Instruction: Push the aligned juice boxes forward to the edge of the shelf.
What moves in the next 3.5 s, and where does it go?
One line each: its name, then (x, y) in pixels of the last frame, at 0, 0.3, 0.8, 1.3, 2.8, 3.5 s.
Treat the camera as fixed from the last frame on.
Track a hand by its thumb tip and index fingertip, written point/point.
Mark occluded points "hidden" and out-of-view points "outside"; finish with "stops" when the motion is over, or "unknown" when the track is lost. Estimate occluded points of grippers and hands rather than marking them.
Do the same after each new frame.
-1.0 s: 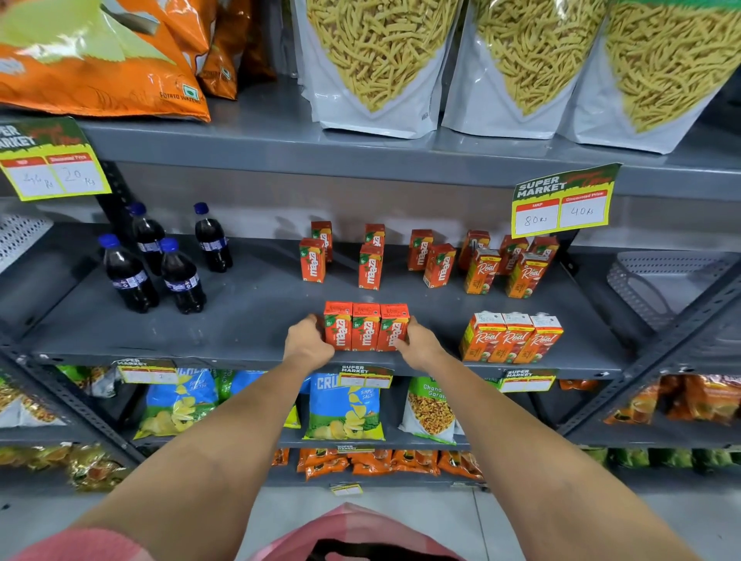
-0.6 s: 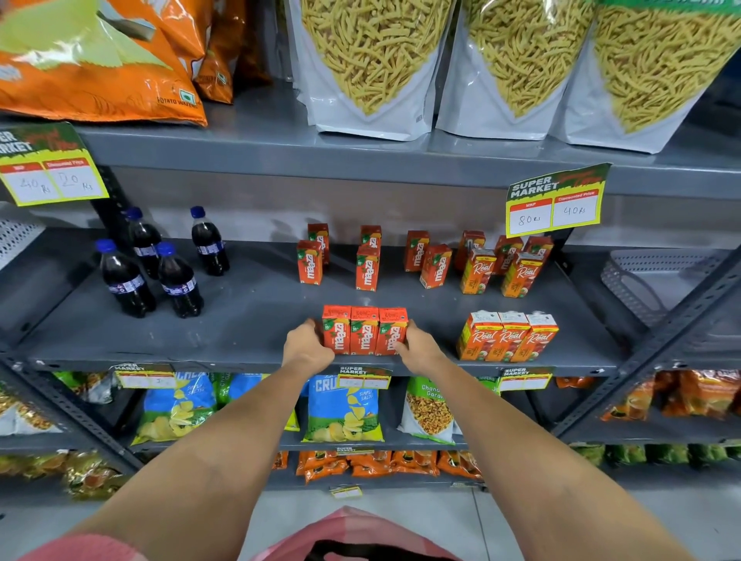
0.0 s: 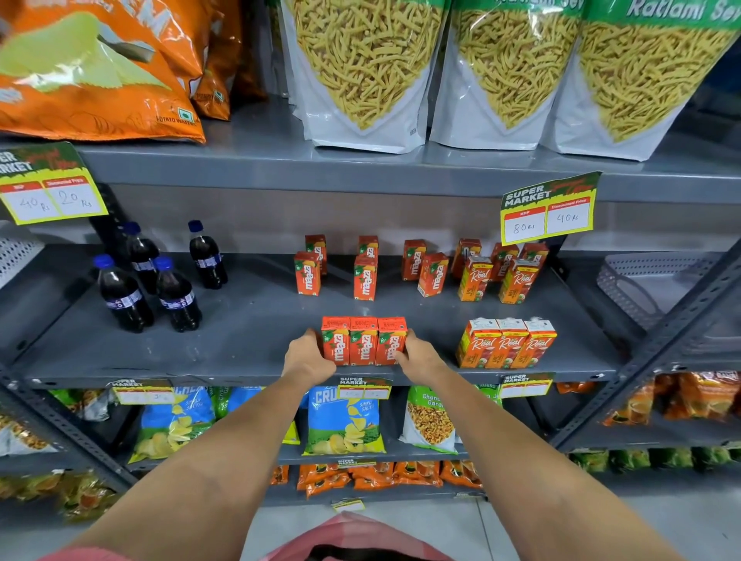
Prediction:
red Maaza juice box: (432, 274) (432, 274) (432, 274) (434, 271) (415, 276) (416, 276)
left hand: (334, 363)/(323, 344) (331, 366)/(323, 345) (318, 364)/(315, 349) (311, 294)/(316, 289) (360, 272)/(364, 259) (368, 260)/(367, 272)
right hand: (394, 350)/(400, 336) (393, 352)/(399, 338) (407, 354)/(406, 337) (432, 296)/(425, 283) (422, 262)/(413, 250) (414, 266)/(413, 259)

